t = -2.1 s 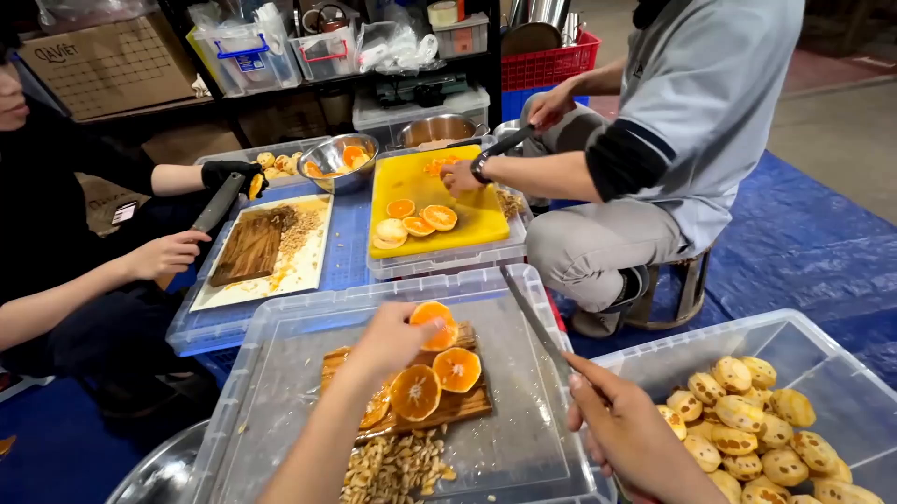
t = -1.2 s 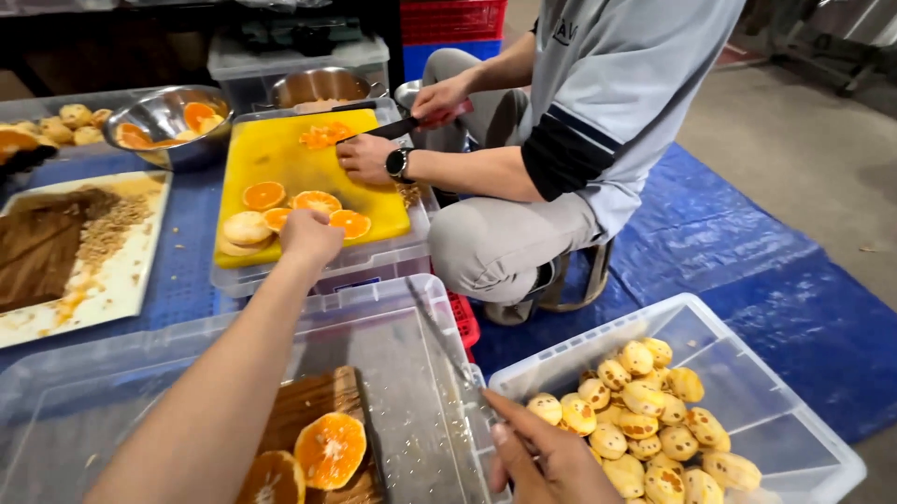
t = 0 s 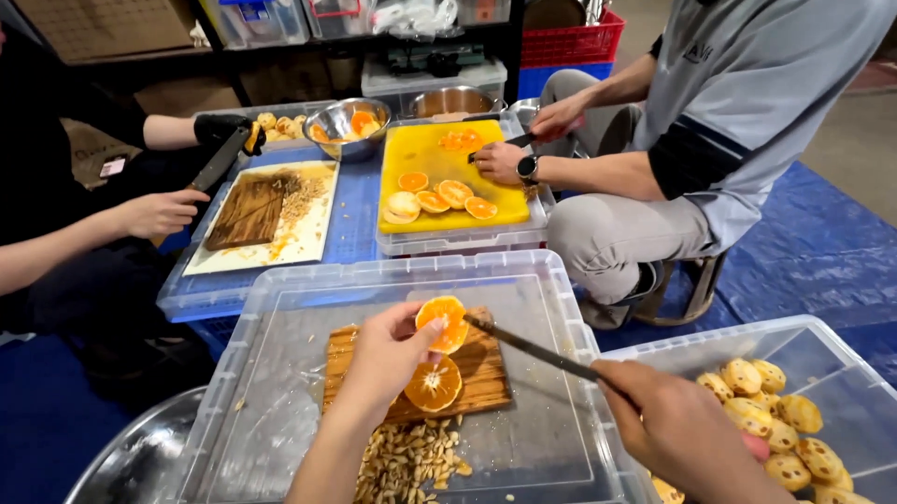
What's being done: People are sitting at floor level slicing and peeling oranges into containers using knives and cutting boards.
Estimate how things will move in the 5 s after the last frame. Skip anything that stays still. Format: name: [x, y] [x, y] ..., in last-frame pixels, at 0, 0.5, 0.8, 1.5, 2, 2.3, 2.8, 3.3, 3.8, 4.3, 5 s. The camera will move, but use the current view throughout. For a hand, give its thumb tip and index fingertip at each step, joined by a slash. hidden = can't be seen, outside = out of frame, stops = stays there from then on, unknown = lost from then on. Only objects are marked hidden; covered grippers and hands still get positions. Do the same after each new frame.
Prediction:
dark-bladed knife with pink handle: [568, 365] [554, 356] [550, 365] [559, 362] [558, 357] [562, 359] [564, 369] [566, 357] [561, 365] [571, 385] [583, 374]
round orange slice: [442, 325] [442, 319] [437, 311] [445, 314] [455, 321] [457, 322] [456, 326] [459, 325] [453, 320] [421, 300] [414, 286]
left hand: [439, 324]/[445, 308] [435, 320]/[443, 303] [426, 312]/[434, 294] [432, 314]/[443, 296] [450, 328]/[455, 304] [451, 327]/[457, 301] [444, 328]/[455, 298] [448, 327]/[462, 300] [439, 324]/[455, 292] [412, 307]/[414, 282] [404, 290]/[397, 276]
right hand: [605, 393]/[590, 367] [590, 384]/[577, 360] [591, 389]/[574, 370] [597, 384]/[580, 367] [595, 382]/[579, 362] [597, 384]/[582, 363] [593, 385]/[576, 387] [607, 381]/[590, 361] [607, 388]/[588, 369] [613, 409]/[594, 392] [629, 395]/[605, 378]

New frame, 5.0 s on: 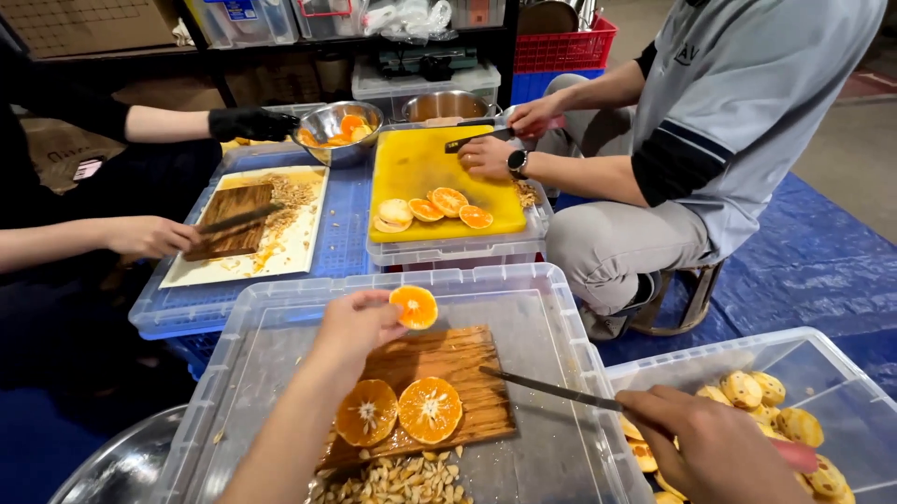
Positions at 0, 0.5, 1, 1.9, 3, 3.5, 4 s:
dark-bladed knife with pink handle: [593, 400] [577, 397] [573, 387] [579, 395] [553, 391] [569, 394] [557, 408]
round orange slice: [412, 307] [444, 201] [426, 203] stops
large seedy orange slice: [429, 409] [429, 409] [429, 409] [443, 425] [442, 368] [432, 370] [427, 373]
left hand: [403, 311]/[394, 295] [434, 203]/[414, 200] [407, 217]/[394, 194] [455, 425]/[443, 429] [430, 361]/[436, 354] [413, 374]/[426, 326] [422, 363]/[430, 345]
right hand: [644, 424]/[617, 404] [626, 412]/[595, 390] [614, 401]/[593, 385] [613, 416]/[597, 396] [590, 416]/[571, 387] [605, 420]/[590, 392] [588, 430]/[573, 402]

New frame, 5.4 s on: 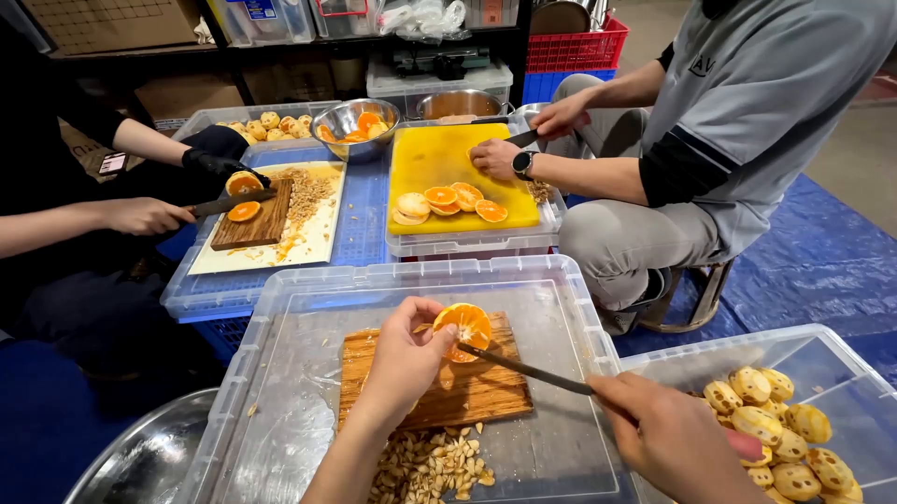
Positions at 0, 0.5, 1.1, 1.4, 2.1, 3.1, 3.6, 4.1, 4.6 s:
dark-bladed knife with pink handle: [566, 384] [578, 371] [575, 390] [574, 392] [579, 382] [572, 358] [567, 413] [569, 388] [575, 392]
large seedy orange slice: [462, 332] [457, 322] [464, 348] [463, 347] [464, 358] [404, 305] [442, 335] [462, 351] [481, 352]
left hand: [453, 326]/[446, 320] [445, 321]/[438, 312] [464, 337]/[462, 336] [465, 334]/[459, 334] [456, 338]/[463, 333] [387, 289]/[387, 284] [431, 319]/[434, 309] [452, 337]/[465, 327] [448, 349]/[472, 327]
right hand: [612, 411]/[587, 380] [608, 395]/[593, 385] [604, 410]/[588, 395] [601, 411]/[585, 395] [617, 405]/[600, 383] [595, 377]/[585, 366] [605, 433]/[572, 417] [601, 414]/[588, 401] [600, 414]/[590, 392]

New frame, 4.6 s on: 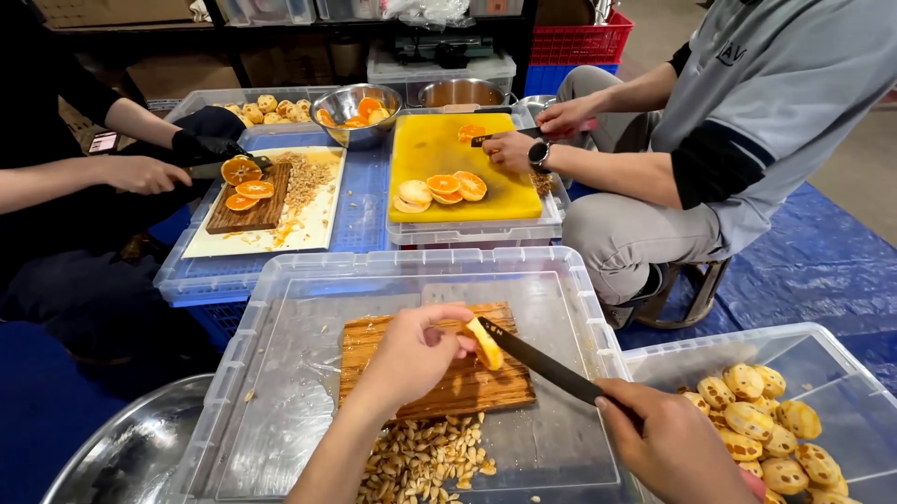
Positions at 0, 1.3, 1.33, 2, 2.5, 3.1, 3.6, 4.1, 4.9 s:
dark-bladed knife with pink handle: [577, 385] [583, 382] [582, 382] [583, 374] [575, 392] [586, 382] [596, 378] [593, 383] [586, 392]
left hand: [452, 339]/[476, 317] [470, 324]/[477, 308] [469, 324]/[477, 309] [459, 323]/[471, 318] [463, 322]/[470, 314] [471, 323]/[477, 317] stops
right hand: [603, 407]/[593, 385] [613, 405]/[596, 387] [614, 406]/[597, 385] [622, 400]/[606, 375] [627, 423]/[594, 394] [620, 404]/[602, 382] [629, 402]/[616, 391] [626, 407]/[609, 393] [645, 421]/[608, 401]

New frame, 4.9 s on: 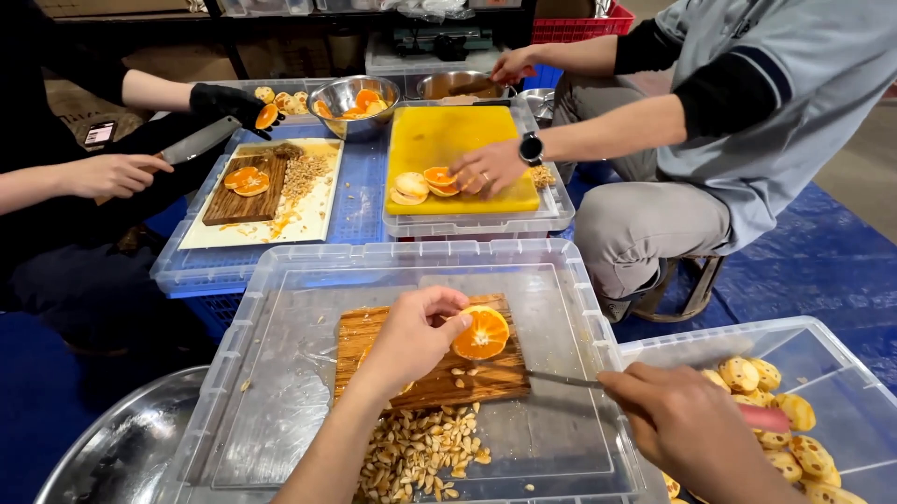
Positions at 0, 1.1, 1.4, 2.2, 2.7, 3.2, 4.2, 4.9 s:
large seedy orange slice: [481, 333] [471, 319] [473, 319] [474, 325] [479, 327] [467, 324] [458, 312] [457, 318]
left hand: [467, 316]/[472, 311] [450, 324]/[472, 292] [458, 327]/[470, 288] [458, 330]/[481, 302] [475, 336]/[491, 310] [450, 322]/[465, 295] [448, 315]/[458, 296] [451, 324]/[453, 303]
right hand: [639, 410]/[603, 391] [613, 416]/[597, 396] [621, 401]/[610, 383] [605, 403]/[599, 424] [600, 410]/[590, 423] [618, 401]/[605, 389] [601, 399]/[584, 383] [587, 396]/[576, 406]

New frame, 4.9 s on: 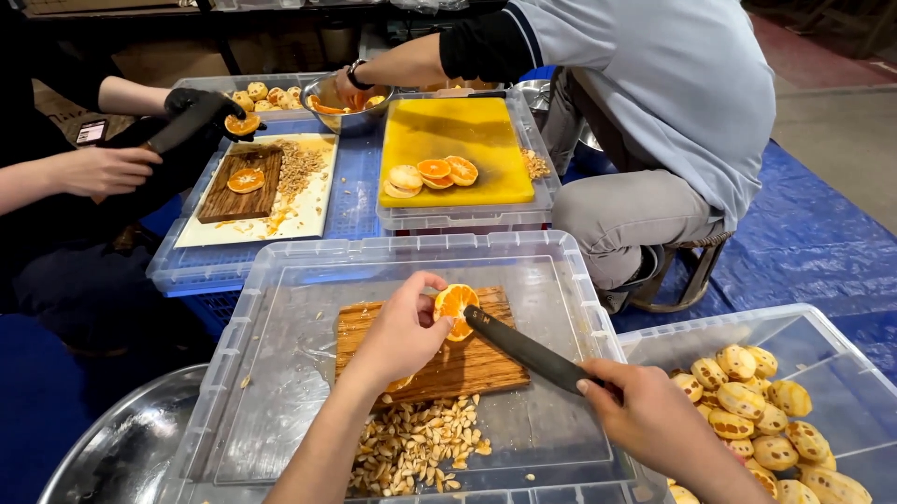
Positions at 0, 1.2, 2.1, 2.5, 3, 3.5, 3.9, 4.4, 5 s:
dark-bladed knife with pink handle: [563, 374] [574, 363] [578, 368] [581, 357] [580, 360] [583, 374] [586, 366] [577, 366] [574, 372]
large seedy orange slice: [455, 311] [462, 292] [467, 291] [466, 292] [469, 295] [474, 303] [469, 294] stops
left hand: [450, 318]/[451, 296] [452, 301]/[445, 275] [454, 299]/[454, 277] [455, 298]/[453, 278] [459, 303]/[457, 282] [463, 307]/[463, 289] [459, 300]/[454, 282] [454, 299]/[449, 281] [452, 298]/[448, 279]
right hand: [586, 386]/[575, 397] [604, 381]/[585, 381] [613, 386]/[589, 377] [614, 378]/[599, 378] [612, 380]/[595, 377] [609, 388]/[601, 412] [617, 384]/[597, 386] [612, 391]/[592, 364] [616, 391]/[602, 375]

